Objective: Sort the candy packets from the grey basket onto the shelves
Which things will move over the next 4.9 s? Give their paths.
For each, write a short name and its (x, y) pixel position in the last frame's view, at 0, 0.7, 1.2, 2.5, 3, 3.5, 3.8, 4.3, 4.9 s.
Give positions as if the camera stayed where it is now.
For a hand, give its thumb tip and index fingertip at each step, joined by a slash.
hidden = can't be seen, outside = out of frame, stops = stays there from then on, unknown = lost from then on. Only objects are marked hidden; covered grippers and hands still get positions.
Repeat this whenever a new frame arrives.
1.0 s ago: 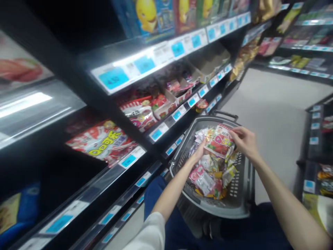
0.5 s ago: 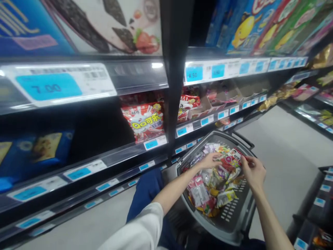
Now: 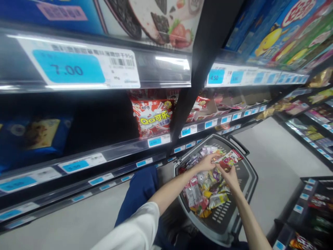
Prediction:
red strawberry candy packet: (229, 160) (231, 160) (234, 115) hidden (203, 104) stops
left hand: (217, 165)/(222, 156) (218, 164)/(223, 152) (206, 172)/(212, 173) (206, 174)/(210, 176) (207, 174)/(209, 175) (206, 173)/(208, 175) (203, 175)/(204, 175) (200, 177)/(201, 176) (196, 172)/(194, 167)
right hand: (218, 165)/(224, 163) (222, 161)/(234, 160) (216, 112)/(229, 107) unknown

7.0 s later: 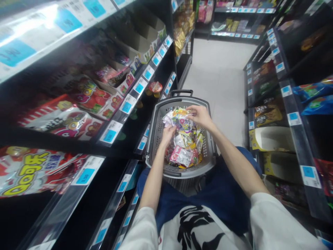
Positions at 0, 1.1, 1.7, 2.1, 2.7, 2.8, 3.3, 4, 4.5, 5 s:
purple grape candy packet: (183, 124) (185, 123) (191, 122) stops
left hand: (178, 126)/(175, 131) (188, 135)/(181, 121) (185, 130)/(186, 134) (186, 131)/(184, 136) (189, 137)/(187, 135) (189, 137)/(187, 135) (190, 136)/(188, 138) stops
right hand: (185, 117)/(184, 110) (182, 119)/(180, 115) (191, 109)/(187, 103) (191, 109)/(188, 102) (186, 115)/(186, 109) (187, 117)/(189, 114) (188, 112)/(191, 115) stops

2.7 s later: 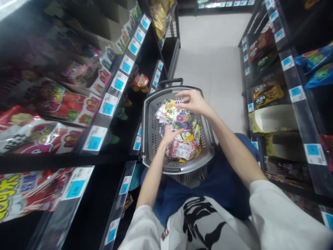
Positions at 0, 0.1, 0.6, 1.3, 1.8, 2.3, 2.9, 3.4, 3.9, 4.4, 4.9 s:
purple grape candy packet: (182, 117) (182, 115) (182, 114) (182, 115) (182, 116) (182, 115) (183, 114) (182, 115) (176, 123) (177, 123) (177, 113)
left hand: (183, 130)/(182, 128) (183, 130)/(182, 128) (184, 129)/(183, 131) (185, 131)/(184, 132) (185, 132)/(183, 128) (184, 130)/(184, 131) (181, 128)/(184, 133) (178, 126)/(175, 115) (185, 138)/(184, 121) (182, 135)/(181, 118) (172, 121)/(170, 113)
right hand: (176, 107)/(176, 101) (177, 109)/(180, 105) (178, 103)/(182, 106) (180, 105)/(181, 105) stops

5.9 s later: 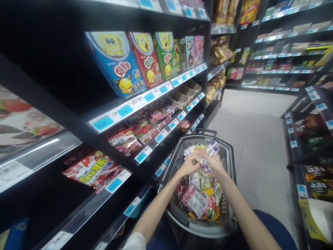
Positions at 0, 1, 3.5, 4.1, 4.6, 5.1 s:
purple grape candy packet: (209, 154) (223, 142) (179, 107) (169, 103) (169, 104) (173, 107)
left hand: (199, 164)/(207, 160) (188, 115)/(186, 106) (177, 102)/(179, 101) (176, 113)/(176, 109) (176, 113)/(175, 108) (173, 112)/(171, 105)
right hand: (200, 152)/(205, 149) (210, 144)/(210, 142) (208, 148)/(204, 147) (205, 148)/(202, 146) (204, 149)/(201, 148) (204, 149)/(201, 149)

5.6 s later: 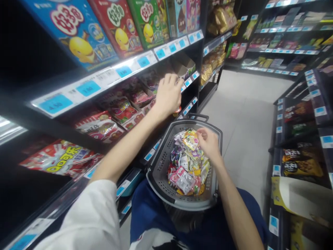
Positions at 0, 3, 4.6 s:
left hand: (176, 95)/(178, 84) (184, 159)/(186, 161) (180, 148)/(179, 153)
right hand: (199, 133)/(196, 132) (202, 176)/(216, 175) (194, 138)/(192, 140)

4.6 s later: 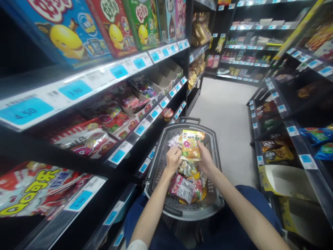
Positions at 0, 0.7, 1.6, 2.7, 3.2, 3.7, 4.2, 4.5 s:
yellow-orange candy packet: (191, 145) (192, 146) (193, 149) (194, 143) (196, 143) (199, 141) (199, 142) (197, 146)
left hand: (180, 152)/(180, 158) (177, 151)/(178, 157) (182, 152)/(181, 157) (198, 161)/(196, 168) (199, 159)/(196, 167) (196, 155)/(195, 163) (191, 151)/(191, 158) (191, 157)/(194, 156)
right hand: (196, 140)/(193, 142) (189, 147)/(190, 147) (201, 141)/(200, 142) (205, 139)/(203, 139) (205, 137)/(202, 137) (210, 135)/(206, 135) (208, 137)/(206, 137) (204, 137)/(205, 137)

